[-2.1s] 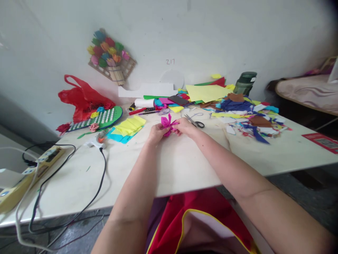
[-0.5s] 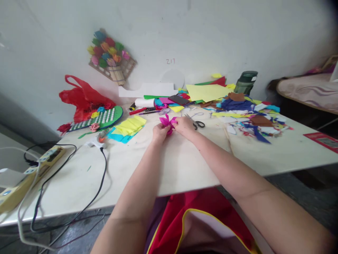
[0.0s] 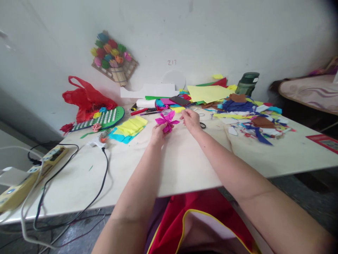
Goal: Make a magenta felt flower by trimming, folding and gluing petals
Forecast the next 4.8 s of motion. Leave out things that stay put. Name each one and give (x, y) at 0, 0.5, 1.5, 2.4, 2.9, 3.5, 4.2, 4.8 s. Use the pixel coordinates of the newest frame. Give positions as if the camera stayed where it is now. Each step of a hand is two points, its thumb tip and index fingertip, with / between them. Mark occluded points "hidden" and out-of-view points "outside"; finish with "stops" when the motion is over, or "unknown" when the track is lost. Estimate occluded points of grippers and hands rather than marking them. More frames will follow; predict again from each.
left hand: (168, 123)/(168, 123) (168, 121)/(168, 121) (176, 128)/(172, 123) (173, 126)/(169, 123) stops
right hand: (181, 111)/(179, 116) (173, 120)/(174, 121) (179, 123)/(180, 125) (180, 119)/(177, 118) (180, 119)/(179, 119) (180, 120)/(178, 119) (179, 122)/(178, 123) (178, 124)/(176, 124)

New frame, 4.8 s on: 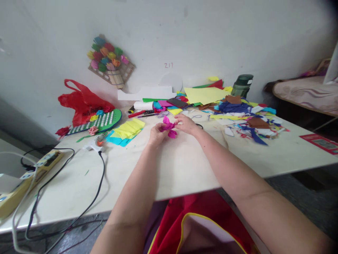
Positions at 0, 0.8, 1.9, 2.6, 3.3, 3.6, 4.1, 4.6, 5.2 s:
magenta felt flower: (170, 127) (168, 127) (168, 128) (168, 127) (169, 128) (169, 128) (168, 126) (167, 135) (165, 137)
left hand: (171, 131)/(168, 127) (170, 130)/(167, 126) (169, 130)/(166, 127) (168, 131)/(167, 128) (170, 131)/(168, 128) (170, 131)/(168, 128) (170, 126)/(165, 123) (166, 125)/(165, 129) (165, 131)/(163, 135)
right hand: (175, 126)/(174, 126) (173, 126)/(173, 127) (173, 127)/(173, 128) (173, 129)/(172, 126) (174, 131)/(173, 125) (175, 130)/(172, 125) (174, 125)/(169, 116) (174, 129)/(164, 122) (170, 131)/(162, 125)

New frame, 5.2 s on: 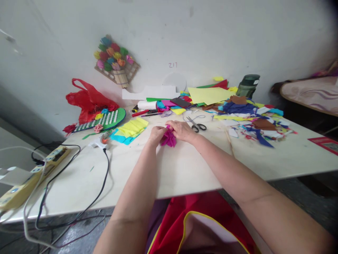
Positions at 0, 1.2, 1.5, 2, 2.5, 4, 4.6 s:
left hand: (168, 131)/(166, 134) (171, 127)/(166, 133) (171, 127)/(166, 133) (172, 128)/(166, 134) (170, 127)/(164, 133) (173, 130)/(170, 124) (174, 131)/(170, 128)
right hand: (174, 130)/(165, 124) (172, 131)/(167, 127) (172, 131)/(170, 130) (174, 131)/(172, 133) (170, 130)/(170, 131) (176, 126)/(175, 127) (174, 126)/(173, 128)

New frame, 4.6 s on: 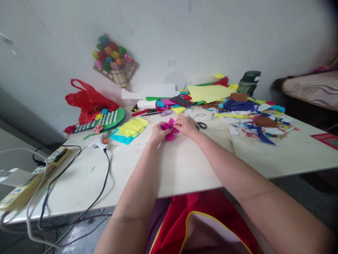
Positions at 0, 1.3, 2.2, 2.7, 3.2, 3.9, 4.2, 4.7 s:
magenta felt flower: (170, 130) (170, 131) (173, 131) (174, 135) stops
left hand: (174, 130)/(170, 126) (174, 131)/(171, 128) (174, 133)/(172, 128) (177, 136)/(174, 131) (175, 134)/(174, 128) (179, 133)/(176, 132) (177, 131)/(175, 131) (177, 130)/(174, 131)
right hand: (174, 125)/(173, 127) (175, 127)/(172, 128) (176, 125)/(176, 125) (179, 132)/(177, 131) stops

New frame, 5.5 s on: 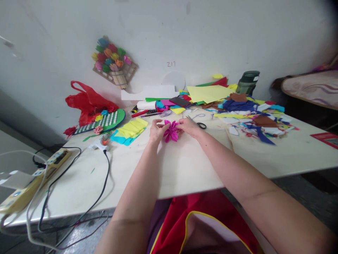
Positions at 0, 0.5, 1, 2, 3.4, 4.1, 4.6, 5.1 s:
left hand: (170, 125)/(163, 121) (171, 128)/(164, 120) (172, 128)/(170, 126) (172, 129)/(170, 127) (174, 129)/(171, 128) (174, 131)/(171, 130) (175, 131)/(171, 129) (174, 129)/(170, 127)

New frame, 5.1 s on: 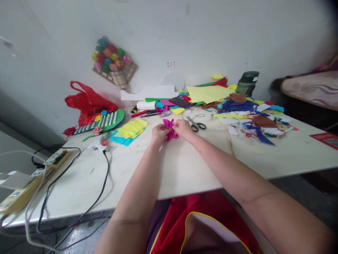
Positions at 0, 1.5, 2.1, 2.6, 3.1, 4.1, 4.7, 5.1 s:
right hand: (174, 127)/(172, 129) (176, 126)/(178, 126) stops

